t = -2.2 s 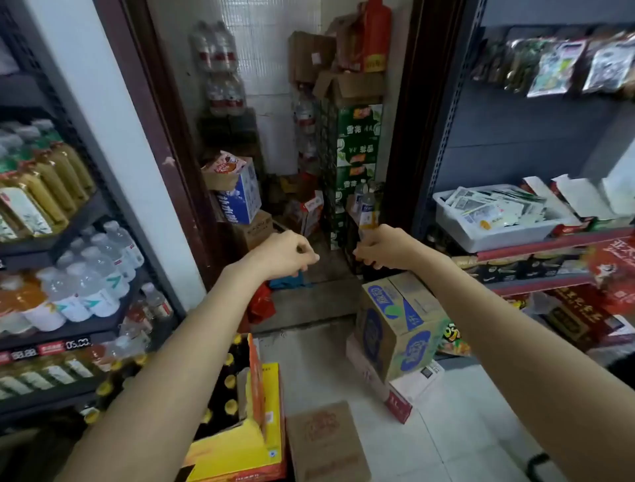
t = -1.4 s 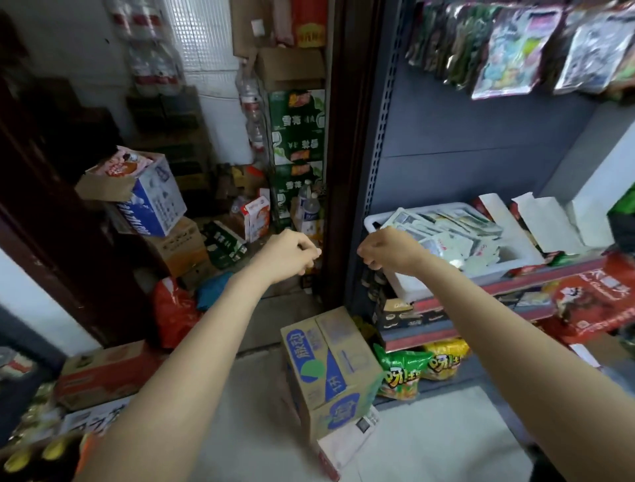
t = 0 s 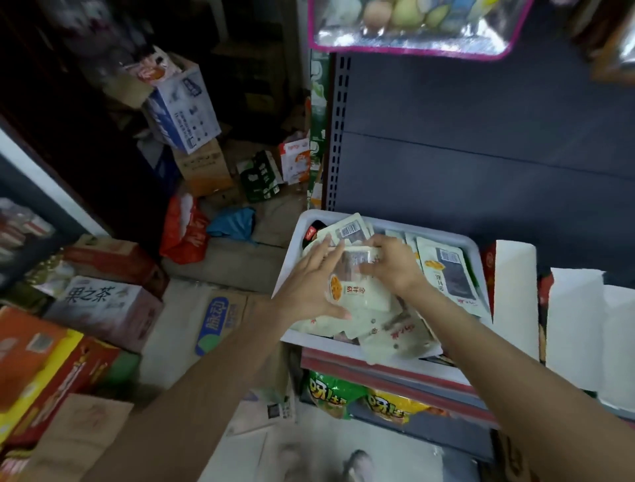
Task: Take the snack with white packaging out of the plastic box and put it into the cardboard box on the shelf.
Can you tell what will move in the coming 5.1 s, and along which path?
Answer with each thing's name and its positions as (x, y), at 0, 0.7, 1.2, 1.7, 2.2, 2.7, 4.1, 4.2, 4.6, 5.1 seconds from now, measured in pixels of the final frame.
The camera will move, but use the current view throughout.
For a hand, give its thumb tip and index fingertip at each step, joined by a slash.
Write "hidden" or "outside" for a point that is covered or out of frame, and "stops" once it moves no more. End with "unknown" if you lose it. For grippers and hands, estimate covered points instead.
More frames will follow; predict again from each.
white enoki mushroom snack packet: (355, 282) (554, 268) outside outside outside outside hidden hidden hidden hidden
white enoki mushroom snack packet: hidden hidden hidden hidden hidden hidden (336, 274) (336, 274) (315, 259) (288, 236)
left hand: (353, 315)/(343, 239) (480, 257)/(476, 225) outside outside outside outside (351, 319)/(332, 253) (353, 318)/(335, 255) (304, 248)/(306, 257) (270, 224)/(258, 193)
right hand: (357, 265)/(360, 247) (529, 254)/(522, 247) outside outside outside outside (356, 273)/(349, 242) (356, 271)/(350, 243) (331, 263)/(322, 238) (307, 231)/(305, 232)

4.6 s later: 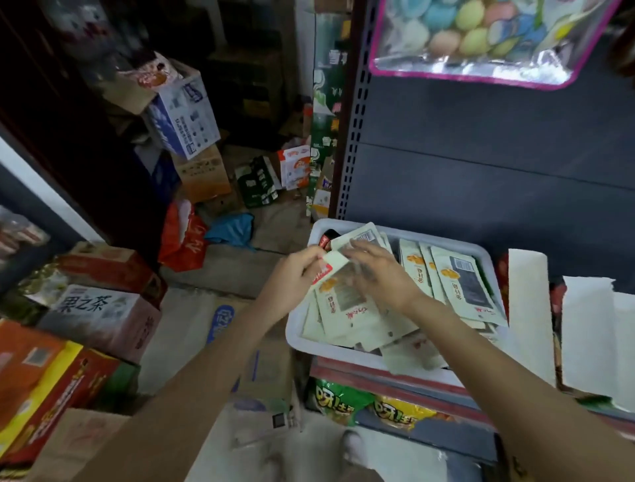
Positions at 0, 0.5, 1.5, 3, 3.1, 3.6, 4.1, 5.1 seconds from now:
white enoki mushroom snack packet: (333, 270) (311, 248) (558, 277) outside outside outside stops
left hand: (324, 261)/(326, 269) (292, 237)/(278, 205) (525, 256)/(532, 248) outside outside outside (403, 281)/(402, 277) (311, 273)/(329, 266)
right hand: (349, 275)/(339, 250) (329, 244)/(326, 245) (583, 269)/(586, 263) outside outside outside (458, 301)/(444, 277) (352, 275)/(348, 228)

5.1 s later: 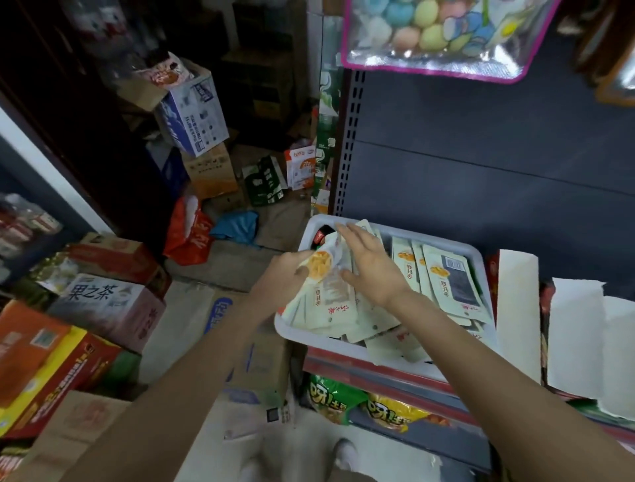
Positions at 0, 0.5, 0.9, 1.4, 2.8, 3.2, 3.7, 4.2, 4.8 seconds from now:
white enoki mushroom snack packet: (321, 264) (292, 234) (378, 249) (509, 254) outside outside outside outside outside
left hand: (301, 264)/(320, 257) (259, 227)/(262, 221) (358, 228)/(359, 222) (482, 228)/(489, 224) outside outside outside outside (587, 370)/(587, 354)
right hand: (340, 267)/(338, 221) (337, 243)/(335, 238) (410, 252)/(408, 247) (532, 260)/(531, 266) outside outside outside outside (604, 374)/(603, 349)

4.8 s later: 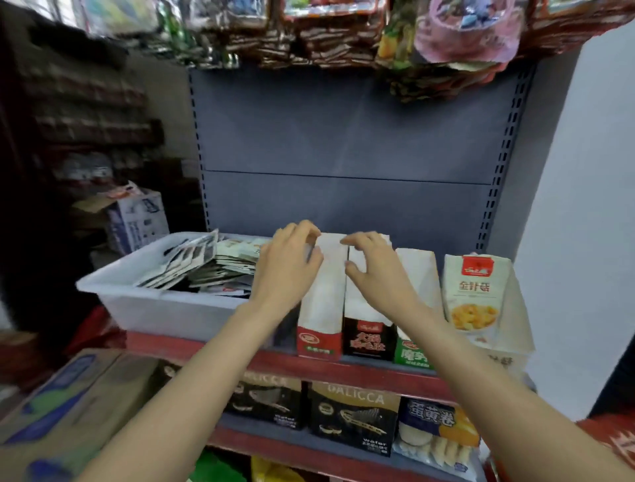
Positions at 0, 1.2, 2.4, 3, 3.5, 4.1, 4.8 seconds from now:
white enoki mushroom snack packet: hidden (173, 262) (303, 239) (485, 264) (478, 293) (471, 311) (471, 311)
left hand: (316, 245)/(316, 236) (172, 286)/(170, 275) (289, 246)/(281, 210) (463, 259)/(454, 203) (449, 279)/(453, 247) (442, 268)/(439, 251) (238, 263)/(227, 244)
right hand: (347, 260)/(339, 239) (204, 262)/(202, 256) (338, 235)/(340, 241) (503, 269)/(529, 221) (489, 289)/(500, 245) (467, 284)/(464, 259) (252, 267)/(259, 253)

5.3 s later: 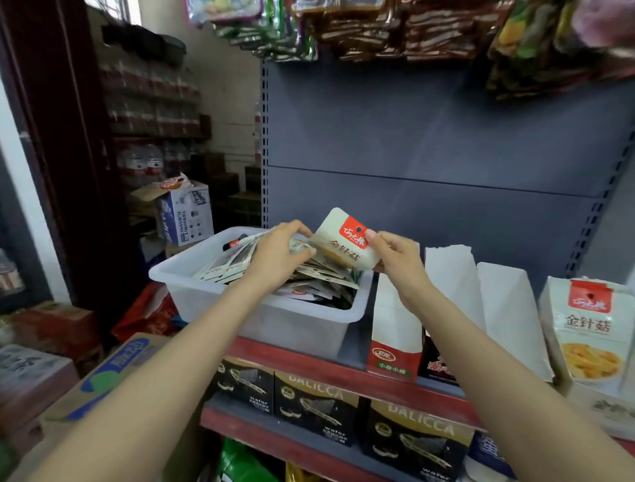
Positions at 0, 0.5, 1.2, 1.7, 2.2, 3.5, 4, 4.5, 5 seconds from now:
white enoki mushroom snack packet: (344, 241) (444, 257) (634, 311) (630, 307) (608, 335) (597, 347) stops
white enoki mushroom snack packet: hidden hidden hidden hidden hidden (312, 256) (337, 241) (414, 250) (607, 304)
left hand: (314, 249)/(313, 238) (422, 238)/(418, 239) (593, 296)/(580, 288) (588, 308)/(569, 302) (586, 297)/(579, 264) (307, 272)/(296, 247) (307, 246)/(308, 244) (389, 228)/(387, 235) (569, 295)/(553, 273)
right hand: (365, 232)/(356, 250) (463, 259)/(481, 236) outside outside (616, 302)/(611, 280) (315, 271)/(327, 247) (345, 240)/(348, 242) (422, 246)/(435, 235) (613, 286)/(629, 269)

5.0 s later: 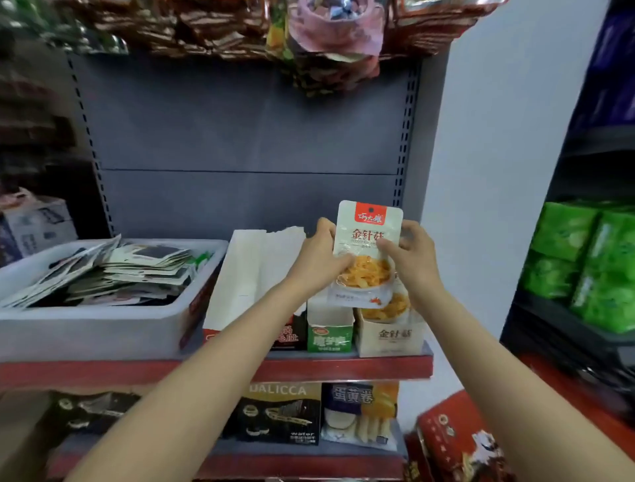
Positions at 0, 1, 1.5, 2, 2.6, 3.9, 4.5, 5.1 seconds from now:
white enoki mushroom snack packet: (364, 254) (386, 285) (379, 293) (379, 293) (379, 293) (379, 293) hidden hidden
white enoki mushroom snack packet: hidden hidden hidden (127, 257) (111, 264) (370, 257) (387, 283) (394, 273)
left hand: (352, 254)/(339, 238) (364, 254)/(364, 239) (273, 249)/(271, 241) (110, 262)/(98, 262) (98, 284)/(101, 269) (349, 242)/(344, 208) (366, 256)/(367, 245) (299, 244)/(301, 238)
right hand: (379, 240)/(388, 226) (401, 269)/(402, 246) (290, 262)/(286, 248) (126, 268)/(145, 243) (113, 279)/(128, 256) (386, 249)/(391, 221) (397, 272)/(402, 236) (328, 251)/(324, 234)

